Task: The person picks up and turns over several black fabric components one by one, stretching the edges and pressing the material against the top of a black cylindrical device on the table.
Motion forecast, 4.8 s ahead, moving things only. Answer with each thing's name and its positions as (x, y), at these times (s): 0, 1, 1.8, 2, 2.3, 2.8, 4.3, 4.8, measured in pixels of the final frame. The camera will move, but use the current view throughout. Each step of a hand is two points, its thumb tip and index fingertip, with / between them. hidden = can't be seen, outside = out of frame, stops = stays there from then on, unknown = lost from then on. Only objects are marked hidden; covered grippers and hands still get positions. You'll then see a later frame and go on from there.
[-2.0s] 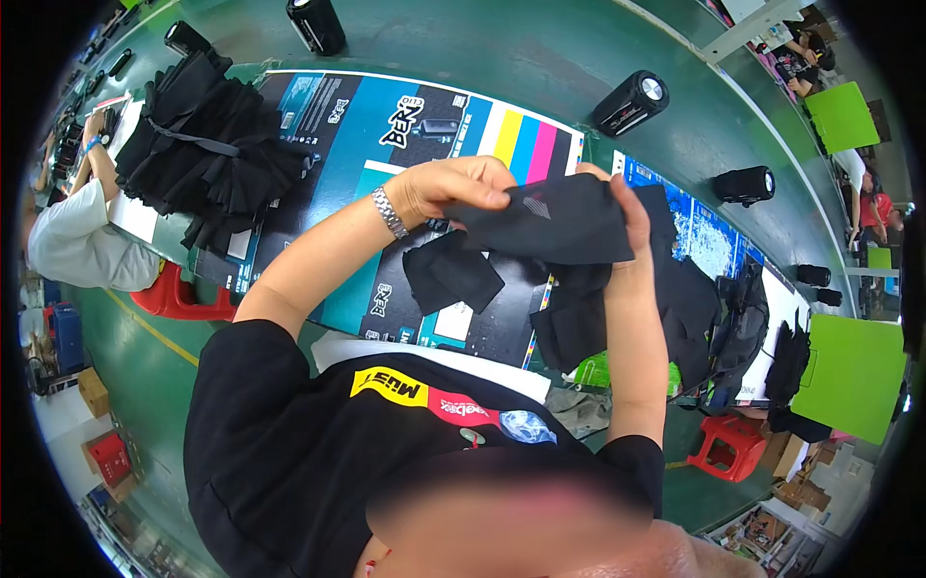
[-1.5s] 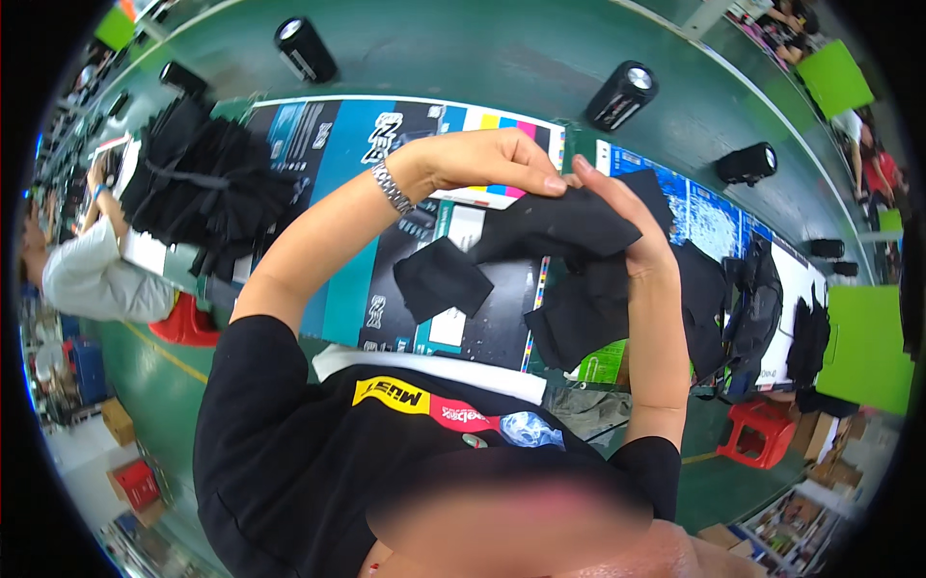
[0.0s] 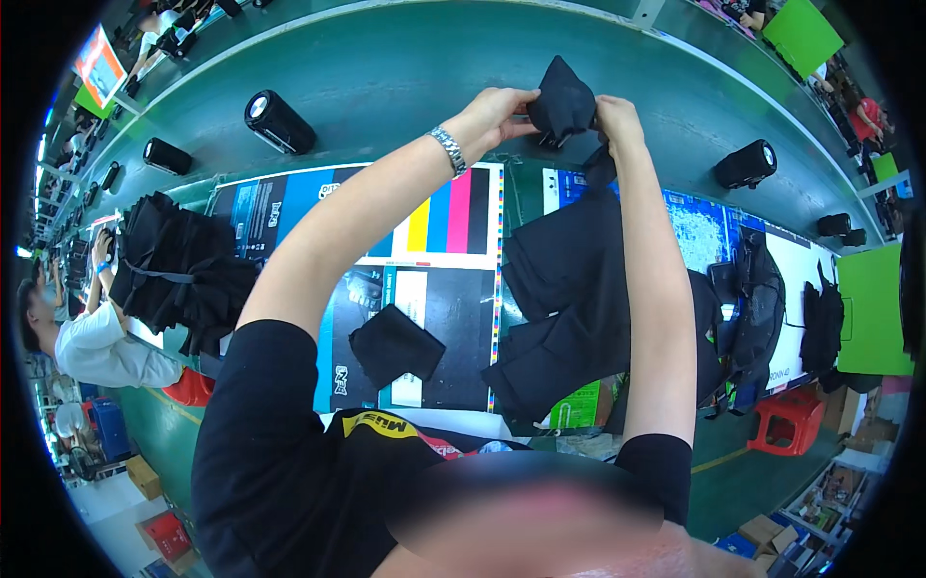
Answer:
black fabric piece: (561, 98) (624, 157) (682, 178) (623, 180) (581, 37) (580, 103) (629, 147) (696, 201)
black cylindrical speaker: (556, 134) (595, 120) (616, 120) (585, 96) (589, 83) (599, 121) (633, 131) (637, 163)
left hand: (536, 77)/(541, 88) (576, 89)/(588, 96) (620, 80)/(607, 81) (585, 70)/(570, 69) (544, 71)/(545, 74) (589, 88)/(575, 85) (597, 85)/(632, 107) (590, 89)/(594, 103)
right hand: (585, 98)/(583, 107) (611, 125)/(613, 135) (638, 129)/(640, 133) (618, 98)/(625, 121) (576, 92)/(599, 80) (578, 114)/(608, 109) (654, 106)/(642, 106) (752, 156)/(733, 156)

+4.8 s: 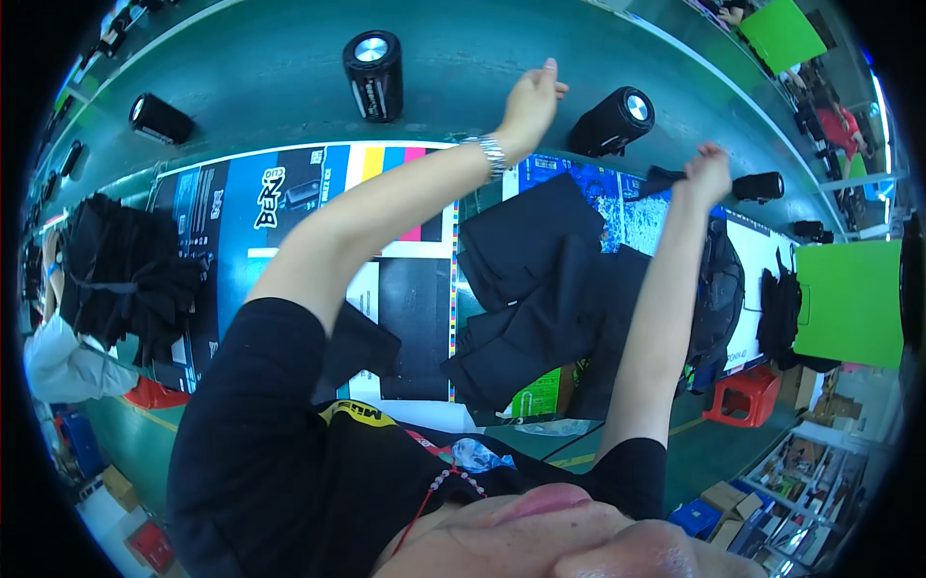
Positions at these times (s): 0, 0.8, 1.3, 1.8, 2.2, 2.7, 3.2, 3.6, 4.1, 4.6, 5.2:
black fabric piece: (661, 181) (354, 277) (368, 317) (383, 358) (383, 358) (383, 358) (383, 358) (383, 358) hidden hidden hidden
black fabric piece: (362, 344) (362, 344) (361, 332) (410, 300) (403, 277) (397, 263) (387, 206) (409, 226) (395, 311) (449, 330) (592, 179)
left hand: (553, 61)/(554, 75) (388, 188)/(396, 203) (370, 300)/(360, 288) (395, 232)/(422, 251) (415, 269)/(409, 259) (400, 251)/(394, 240) (346, 207)/(358, 192) (369, 225)/(398, 211) (354, 275)/(347, 302) (441, 306)/(425, 295) (582, 115)/(581, 139)
right hand: (720, 138)/(700, 136) (428, 185)/(428, 165) (504, 186)/(493, 185) (426, 242)/(432, 215) (436, 216)/(442, 201) (436, 227)/(438, 211) (427, 229)/(441, 225) (441, 213)/(446, 210) (440, 235)/(439, 280) (468, 303)/(467, 299) (634, 160)/(626, 145)

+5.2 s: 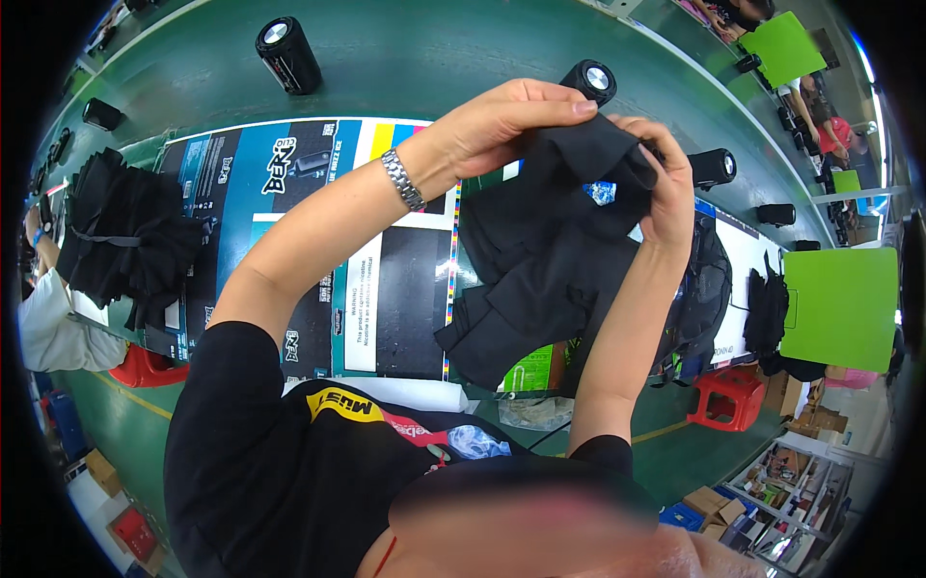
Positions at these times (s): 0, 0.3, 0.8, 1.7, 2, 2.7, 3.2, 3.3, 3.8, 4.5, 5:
black fabric piece: (590, 156) (603, 168) (612, 95) (548, 97) (554, 93) (584, 158) (598, 173) (595, 166) (621, 113) (601, 85) (620, 160)
black cylindrical speaker: (587, 84) (587, 84) (587, 84) (587, 84) (587, 84) (592, 103) (591, 102) (595, 92) (622, 72) (644, 112) (654, 111)
left hand: (585, 99)/(583, 120) (594, 121)/(597, 131) (597, 52)/(586, 62) (525, 61)/(536, 75) (537, 62)/(541, 79) (563, 82)/(567, 94) (554, 86)/(559, 73) (559, 77)/(559, 67) (527, 24)/(581, 32) (614, 74)/(600, 77) (640, 74)/(635, 66)
right hand: (628, 145)/(621, 132) (627, 170)/(612, 151) (641, 70)/(638, 67) (573, 68)/(560, 73) (578, 69)/(566, 71) (587, 105)/(580, 113) (593, 113)/(594, 107) (593, 113)/(592, 105) (625, 92)/(599, 96) (604, 99)/(632, 91) (595, 113)/(619, 98)

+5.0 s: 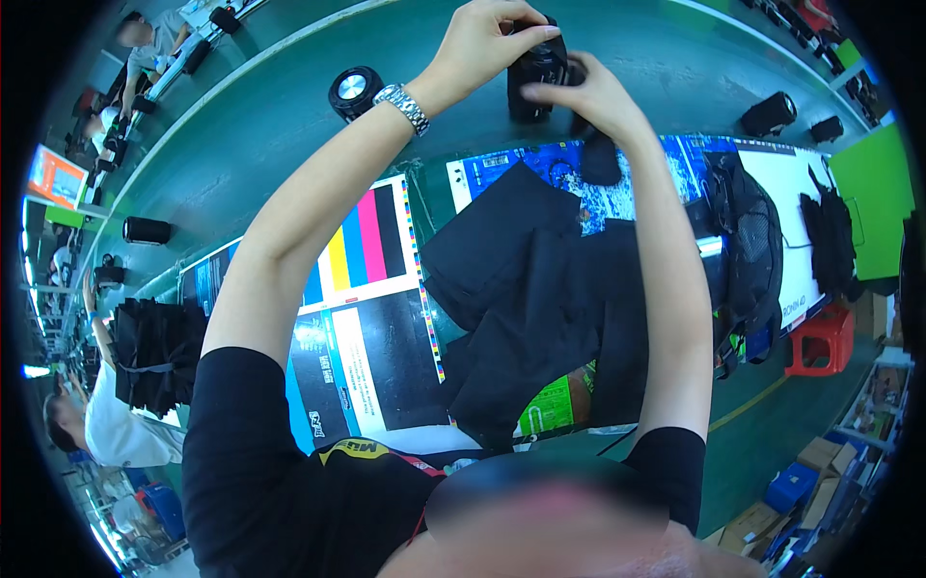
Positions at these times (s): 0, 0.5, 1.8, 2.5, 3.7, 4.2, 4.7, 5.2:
black fabric piece: (590, 137) (566, 51) (603, 97) (688, 107) (400, 176) (419, 186) (396, 204) (496, 208)
black cylindrical speaker: (537, 72) (554, 74) (596, 83) (553, 103) stops
left hand: (554, 27)/(546, 21) (527, 2)/(572, 26) (581, 27)/(607, 58) (480, 87)/(500, 80) (376, 177)/(377, 180) (373, 182)/(367, 146) (375, 207)/(379, 195) (446, 282)/(451, 229)
right hand: (538, 95)/(570, 63) (577, 7)/(564, 21) (629, 63)/(607, 56) (741, 86)/(716, 81) (425, 151)/(393, 150) (417, 186)/(399, 179) (414, 182)/(409, 171) (503, 151)/(486, 159)

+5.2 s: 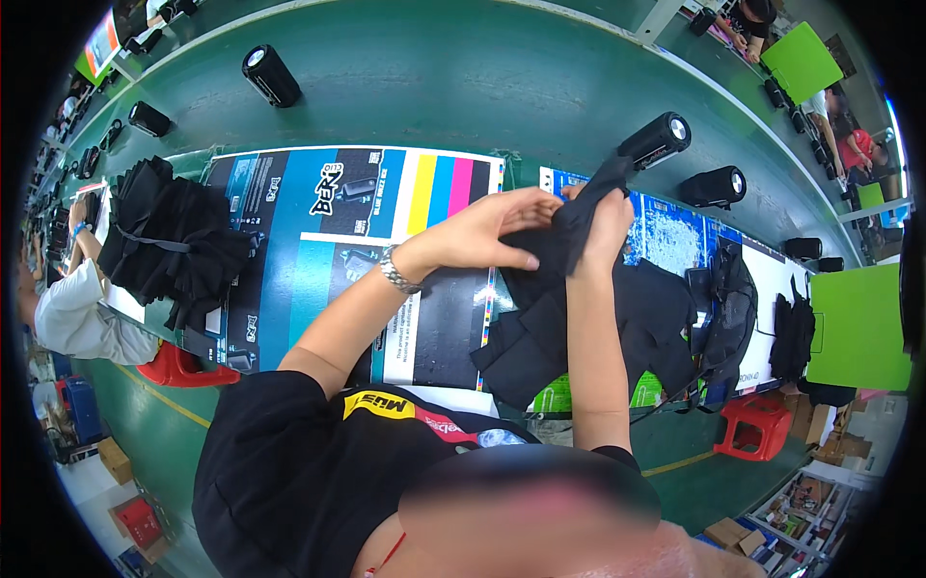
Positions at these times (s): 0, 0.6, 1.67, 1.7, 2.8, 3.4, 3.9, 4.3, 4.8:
black fabric piece: (579, 217) (526, 130) (649, 191) (651, 192) (719, 172) (703, 146) (565, 90) (590, 116) (594, 136)
black cylindrical speaker: (654, 142) (654, 142) (654, 142) (654, 142) (654, 142) (654, 142) (654, 142) (654, 142) (619, 127)
left hand: (549, 257)/(563, 219) (493, 108)/(496, 96) (589, 192)/(611, 188) (589, 187)/(613, 183) (716, 158)/(715, 166) (689, 123)/(692, 129) (547, 71)/(553, 82) (569, 89)/(566, 104) (608, 99)/(611, 108)
right hand: (600, 177)/(588, 178) (525, 169)/(530, 150) (684, 169)/(664, 157) (688, 170)/(668, 160) (742, 177)/(729, 165) (725, 150)/(720, 149) (591, 91)/(590, 99) (606, 114)/(599, 120) (621, 128)/(613, 134)

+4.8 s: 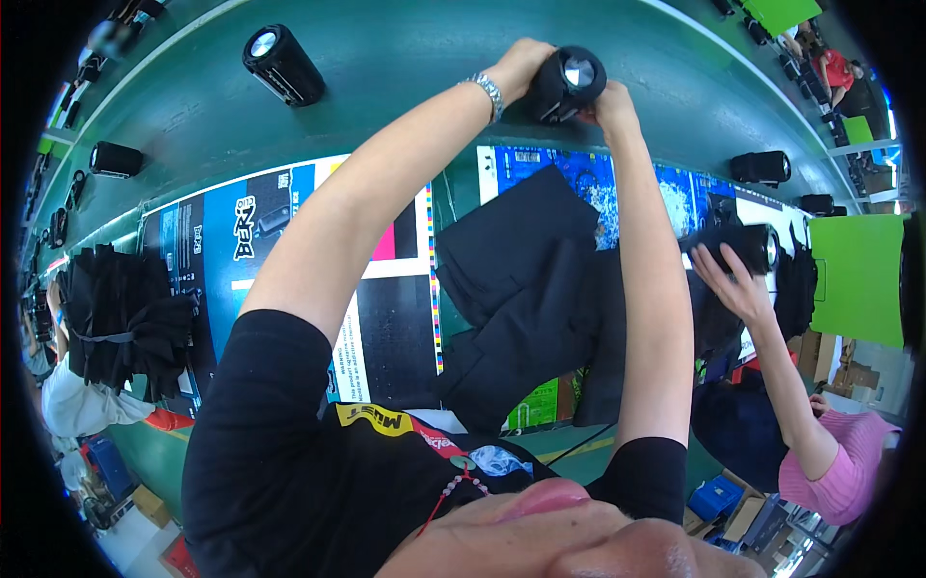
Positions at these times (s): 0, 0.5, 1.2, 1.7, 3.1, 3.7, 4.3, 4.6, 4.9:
black fabric piece: (547, 90) (562, 96) (568, 75) (561, 34) (573, 71) hidden hidden hidden hidden
black cylindrical speaker: (566, 84) (576, 79) (552, 50) (547, 68) (575, 67) (602, 79) (544, 117) (614, 92) (642, 97)
left hand: (557, 43)/(564, 53) (563, 33)/(568, 50) (487, 23)/(551, 21) (506, 1)/(516, 12) (544, 8)/(577, 29) (493, 54)/(497, 57) (160, 316)/(133, 299) (177, 288)/(173, 291) (182, 333)/(166, 302)
right hand: (579, 75)/(570, 83) (592, 97)/(586, 98) (619, 67)/(587, 78) (541, 59)/(584, 34) (623, 23)/(580, 23) (646, 54)/(619, 50) (531, 119)/(550, 77) (596, 77)/(622, 69) (682, 64)/(661, 71)

